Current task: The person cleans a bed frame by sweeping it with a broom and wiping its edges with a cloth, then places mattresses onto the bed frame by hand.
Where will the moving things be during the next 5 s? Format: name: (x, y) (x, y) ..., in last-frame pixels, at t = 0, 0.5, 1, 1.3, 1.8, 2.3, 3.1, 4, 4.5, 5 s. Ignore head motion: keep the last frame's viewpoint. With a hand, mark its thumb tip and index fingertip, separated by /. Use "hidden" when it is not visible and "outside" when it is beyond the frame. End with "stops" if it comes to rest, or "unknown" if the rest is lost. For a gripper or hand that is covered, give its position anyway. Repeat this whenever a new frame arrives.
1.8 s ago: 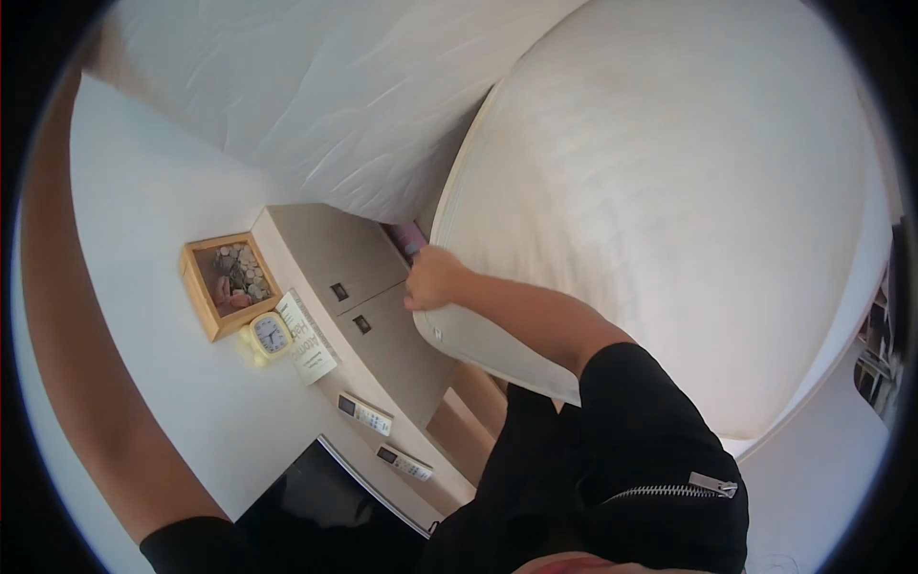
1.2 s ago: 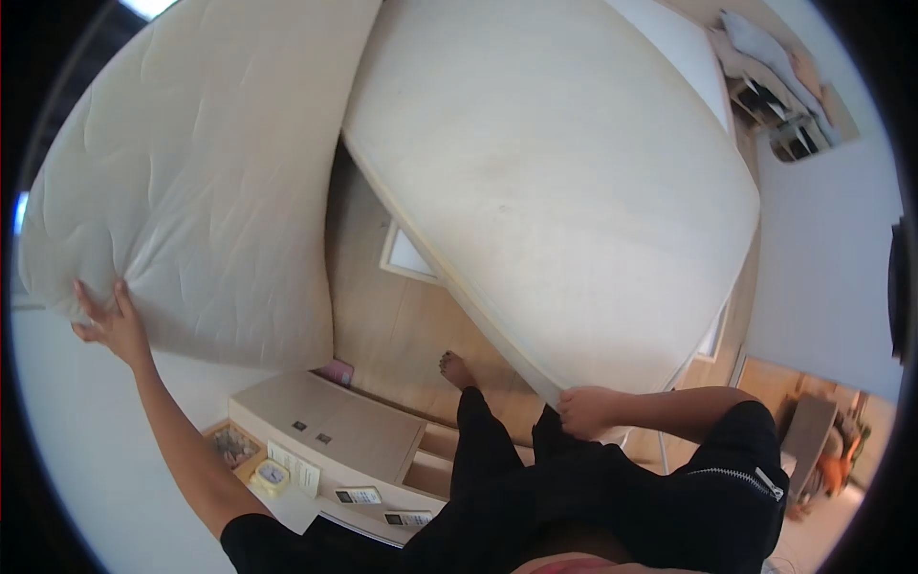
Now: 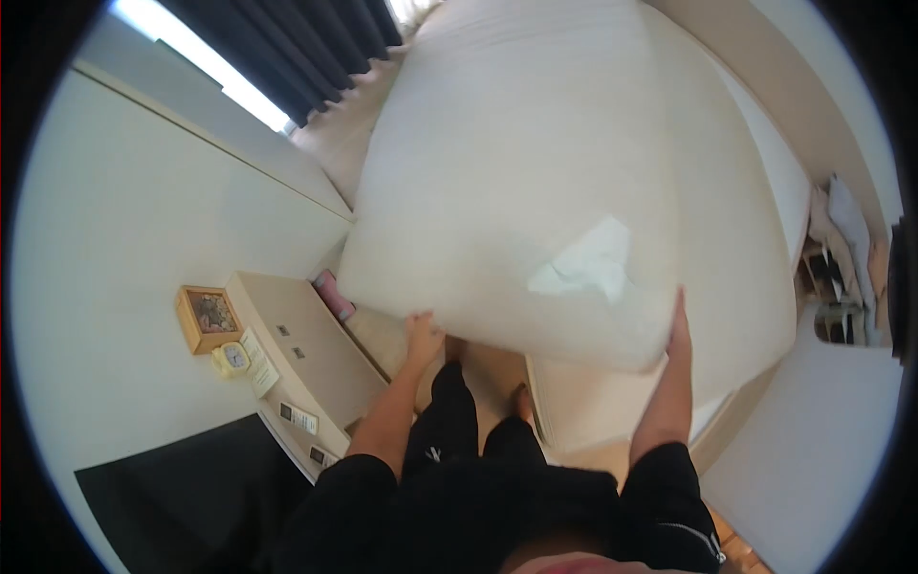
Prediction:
white quilted mattress with dark gray sides: (516, 165) (489, 183) (476, 206) (300, 263) (189, 293) (133, 252) (199, 221) (260, 146) stops
cream mattress with yellowish stains: (717, 230) (717, 230) (717, 230) (717, 230) (717, 230) (717, 230) (717, 230) (614, 198) (605, 206) (579, 185)
left hand: (442, 328)/(431, 307) (433, 302)/(449, 307) (459, 355)/(477, 352) (388, 374)/(407, 377) (350, 391)/(369, 391) (305, 425)/(321, 422) (273, 184)/(281, 168) (417, 154)/(425, 157) (493, 176)/(491, 181) (487, 128)/(478, 142)
right hand: (682, 287)/(657, 285) (676, 252)/(664, 249) (756, 174)/(726, 141) (145, 175)/(174, 188) unknown

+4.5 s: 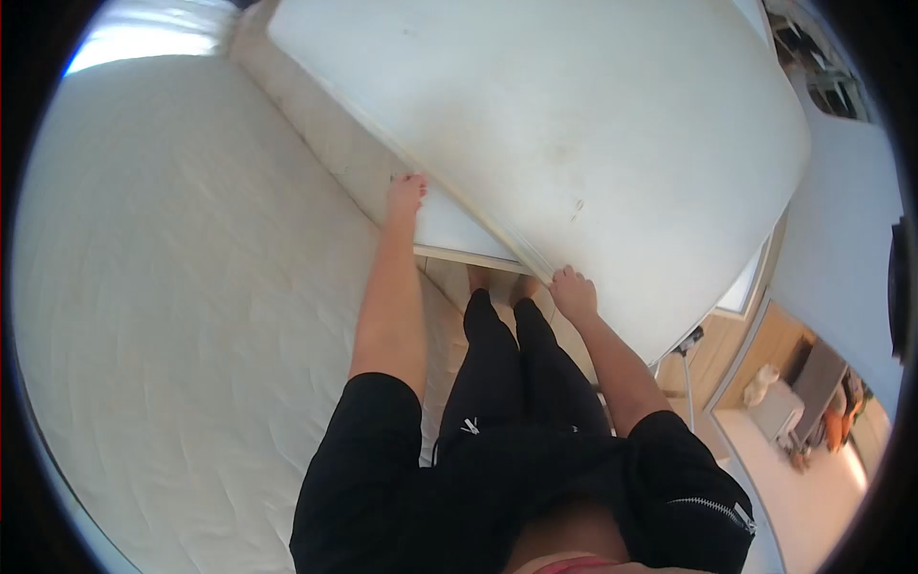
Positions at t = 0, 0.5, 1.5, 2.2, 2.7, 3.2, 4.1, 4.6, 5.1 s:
cream mattress with yellowish stains: (574, 122) (513, 95) (590, 31) hidden hidden hidden hidden hidden hidden
left hand: (422, 174)/(424, 179) (371, 109)/(373, 126) (329, 131)/(332, 158) unknown
right hand: (552, 284)/(559, 282) (529, 275)/(542, 269) (643, 384)/(648, 387) unknown

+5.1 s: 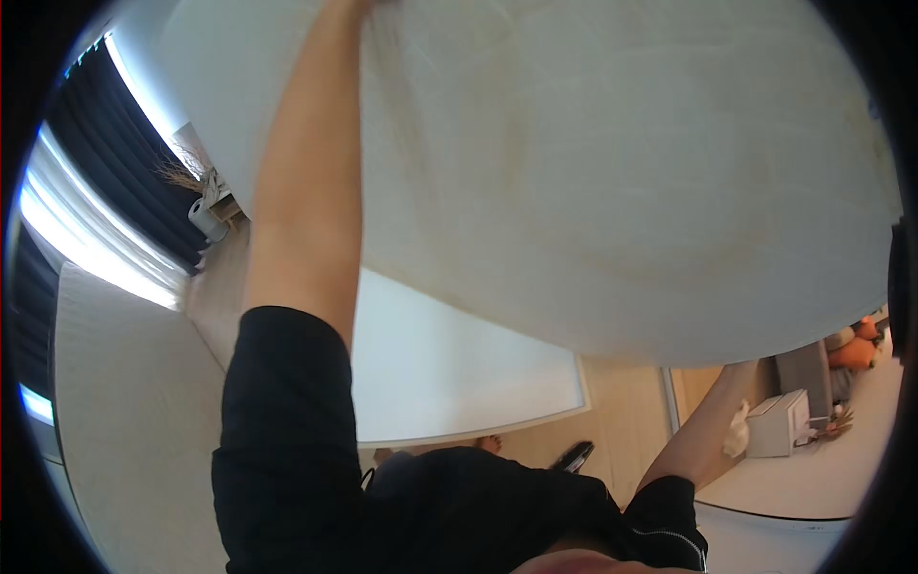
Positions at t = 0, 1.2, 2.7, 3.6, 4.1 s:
cream mattress with yellowish stains: hidden (387, 295) (319, 331) (367, 297) (356, 350)

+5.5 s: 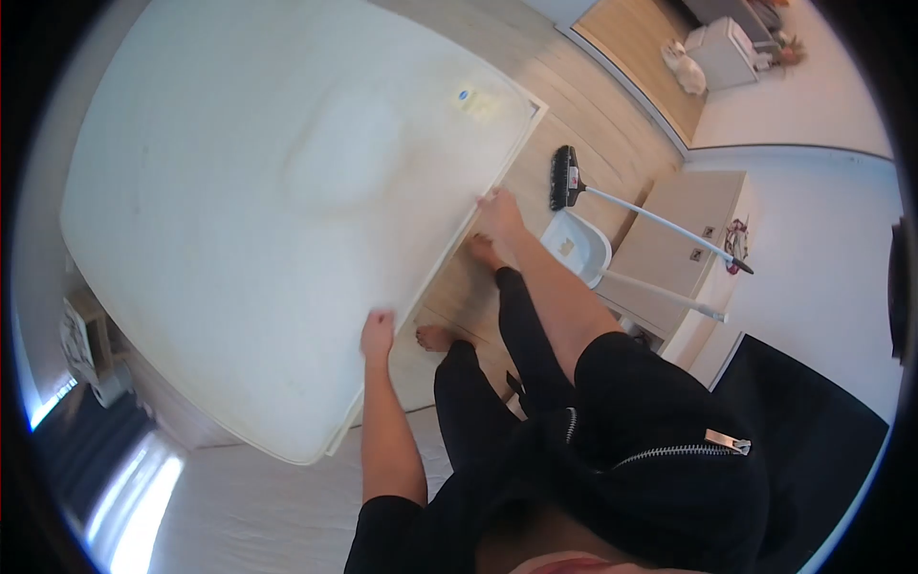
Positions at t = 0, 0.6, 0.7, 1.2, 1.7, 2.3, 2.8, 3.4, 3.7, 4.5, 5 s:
cream mattress with yellowish stains: (265, 187) (250, 172) (249, 168) (267, 179) (277, 182) (272, 193) (280, 192) (260, 174) (272, 204) (272, 204) (252, 245)
left hand: (384, 315)/(384, 321) (440, 230)/(459, 227) (444, 229)/(459, 225) (458, 223)/(474, 225) (457, 221)/(471, 223) (455, 225)/(470, 228) (463, 191)/(454, 200) (414, 171)/(388, 163) (363, 247)/(330, 253) (300, 435)/(292, 443) (292, 449)/(286, 457)
right hand: (475, 199)/(489, 192) (533, 106)/(541, 114) (536, 107)/(544, 113) (536, 115)/(540, 118) (539, 126)/(539, 111) (570, 111)/(572, 108) (498, 68)/(503, 54) (498, 62)/(508, 66) (446, 108)/(426, 88) (316, 327)/(300, 321) (264, 452)/(258, 451)

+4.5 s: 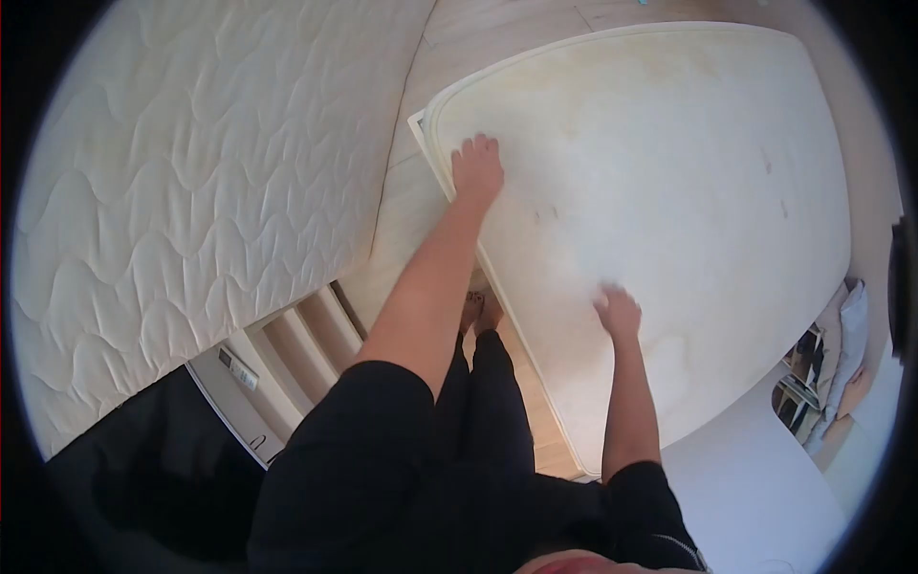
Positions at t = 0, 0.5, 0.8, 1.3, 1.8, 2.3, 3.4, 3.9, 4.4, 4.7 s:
white quilted mattress with dark gray sides: (222, 158) (222, 158) (222, 158) (222, 158) (222, 158) (222, 158) (222, 158) (222, 158) (222, 158) (113, 169)
cream mattress with yellowish stains: (660, 215) (647, 201) (655, 220) (671, 201) (658, 216) (665, 212) (696, 176) stops
left hand: (498, 169)/(491, 140) (466, 110)/(449, 77) (460, 109)/(448, 93) (457, 106)/(443, 99) (521, 69)/(505, 47) (539, 64)/(525, 61) outside unknown
right hand: (595, 305)/(605, 284) (491, 70)/(493, 56) (483, 71)/(492, 80) (477, 76)/(489, 83) (584, 32)/(587, 36) (576, 36)/(584, 44) (455, 70)/(456, 64) (639, 243)/(639, 242) (617, 246)/(618, 240) (636, 257)/(636, 251)

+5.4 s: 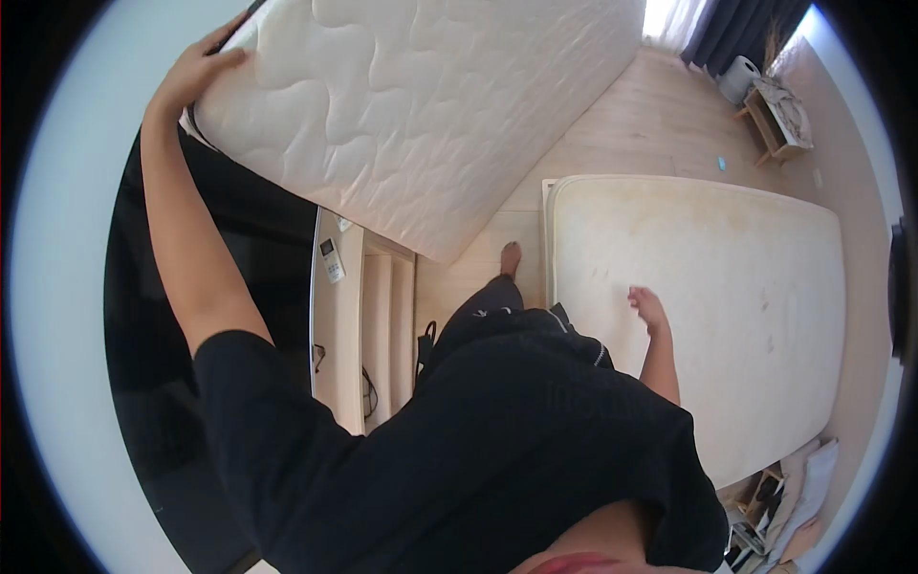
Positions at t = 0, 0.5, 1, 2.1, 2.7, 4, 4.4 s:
white quilted mattress with dark gray sides: (430, 100) (476, 53) (360, 91) (545, 223) (586, 260) (634, 264) (633, 261)
left hand: (244, 55)/(241, 21) (248, 74)/(242, 27) (247, 146)/(247, 81) (545, 431)/(584, 392) (549, 393)/(563, 393) (492, 331)/(510, 343) (505, 333)/(527, 341)
right hand: (632, 291)/(627, 292) (537, 210)/(538, 199) (369, 69)/(443, 32) (670, 411)/(660, 389) (662, 412)/(656, 405) (718, 347)/(700, 347) (732, 305)/(720, 319)

